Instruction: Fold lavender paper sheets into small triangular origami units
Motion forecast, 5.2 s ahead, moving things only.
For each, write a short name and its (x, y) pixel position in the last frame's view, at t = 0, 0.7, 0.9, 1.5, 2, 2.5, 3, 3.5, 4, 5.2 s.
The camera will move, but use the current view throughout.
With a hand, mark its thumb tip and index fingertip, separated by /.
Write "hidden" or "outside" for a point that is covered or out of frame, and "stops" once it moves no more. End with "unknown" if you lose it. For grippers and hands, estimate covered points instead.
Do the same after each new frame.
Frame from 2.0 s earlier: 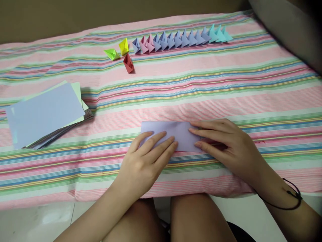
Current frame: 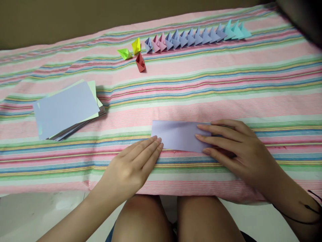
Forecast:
left hand: (153, 160)/(165, 148) (156, 163)/(173, 147) (162, 165)/(182, 148) (171, 167)/(182, 142) (183, 165)/(183, 142) (185, 163)/(189, 142) (186, 163)/(196, 144) (188, 163)/(204, 145) (190, 163)/(204, 145) (187, 164)/(205, 146)
right hand: (207, 148)/(197, 137) (207, 149)/(196, 139) (205, 148)/(196, 139) (203, 148)/(194, 138) (203, 148)/(194, 139) (203, 149)/(194, 140) (209, 144)/(194, 138) (214, 141)/(193, 137) (203, 133)/(186, 128) (215, 134)/(189, 129)

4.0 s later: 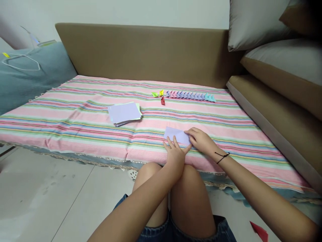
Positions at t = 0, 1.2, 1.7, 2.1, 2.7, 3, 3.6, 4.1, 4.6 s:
right hand: (191, 137)/(183, 134) (197, 139)/(184, 135) (195, 139)/(181, 132) (195, 138)/(180, 132) (194, 138)/(179, 132) (193, 138)/(178, 131) (194, 138)/(178, 131) (191, 139)/(175, 130) (190, 138)/(173, 130)

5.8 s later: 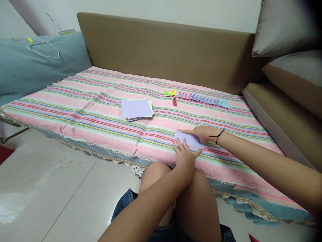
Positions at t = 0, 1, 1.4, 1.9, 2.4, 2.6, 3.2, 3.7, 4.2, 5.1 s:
lavender paper sheet: (190, 141) (190, 139) (189, 139) (216, 112) (205, 122) (194, 130) (206, 130) (206, 129) (217, 123) (205, 119)
left hand: (193, 155)/(202, 147) (181, 136)/(183, 133) (184, 132)/(187, 131) (203, 109)/(201, 113) (195, 118)/(194, 124) (208, 128)/(207, 135) (200, 129)/(194, 132) (199, 129)/(193, 132) (209, 134)/(203, 130) (204, 127)/(198, 127)
right hand: (199, 138)/(180, 130) (214, 137)/(196, 135) (221, 140)/(213, 129) (227, 110)/(213, 112) (224, 124)/(209, 123) (211, 126)/(215, 114) (214, 128)/(221, 120) (213, 128)/(218, 122) (223, 126)/(224, 120) (209, 124)/(207, 127)

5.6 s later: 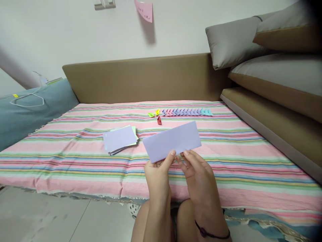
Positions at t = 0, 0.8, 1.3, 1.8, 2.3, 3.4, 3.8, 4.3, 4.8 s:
lavender paper sheet: (173, 142) (174, 159) (169, 158) (183, 163) (190, 150) (172, 157) (178, 156) (182, 150) (183, 159)
left hand: (176, 150)/(171, 150) (171, 153)/(159, 138) (163, 155)/(169, 157) (175, 158)/(181, 160) (155, 148)/(158, 147) (164, 151)/(163, 149) (165, 150)/(154, 139) (181, 155)/(177, 144) (174, 158)/(180, 156)
right hand: (184, 152)/(185, 153) (182, 157)/(176, 156) (203, 156)/(200, 156) (193, 158)/(190, 161) (211, 151)/(210, 150) (184, 160)/(180, 152) (195, 155)/(189, 147) (184, 158)/(181, 152) (183, 160)/(181, 154)

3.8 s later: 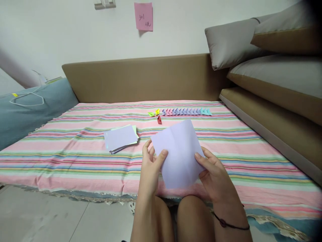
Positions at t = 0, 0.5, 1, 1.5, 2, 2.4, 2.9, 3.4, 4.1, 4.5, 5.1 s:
lavender paper sheet: (179, 154) (182, 148) (183, 156) (181, 166) (179, 160) (180, 160) (177, 160) (183, 161) (193, 148) (181, 149) (182, 156)
left hand: (166, 148)/(154, 138) (181, 152)/(177, 142) (174, 156)/(180, 153) (176, 157)/(177, 161) (153, 148)/(155, 148) (176, 155)/(179, 157) (166, 154)/(170, 157) (177, 156)/(182, 159) (145, 148)/(148, 148) (179, 150)/(179, 154) (172, 151)/(166, 135)
right hand: (195, 152)/(189, 145) (185, 155)/(181, 150) (184, 157)/(181, 152) (185, 159)/(185, 162) (188, 155)/(188, 159) (184, 155)/(184, 158) (198, 157)/(196, 160) (189, 157)/(188, 160) (210, 149)/(210, 149) (196, 150)/(194, 151) (193, 153)/(189, 151)

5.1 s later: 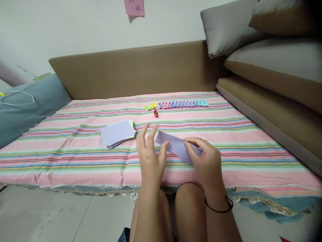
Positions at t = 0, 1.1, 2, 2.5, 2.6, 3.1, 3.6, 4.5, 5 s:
lavender paper sheet: (178, 147) (183, 146) (170, 142) (179, 144) (181, 145) (179, 146) (182, 140) (179, 148) (162, 132)
left hand: (167, 142)/(160, 127) (147, 144)/(151, 145) (173, 146)/(170, 149) (173, 146)/(170, 151) (172, 146)/(169, 149) (163, 143)/(163, 147) (157, 143)/(159, 144) (154, 141)/(155, 135) (155, 136)/(158, 128)
right hand: (188, 143)/(184, 142) (199, 144)/(197, 144) (172, 152)/(173, 137) (186, 153)/(183, 143) (188, 150)/(187, 144) (191, 144)/(189, 145) (195, 146)/(194, 145) (196, 148)/(194, 148) (184, 148)/(172, 135)

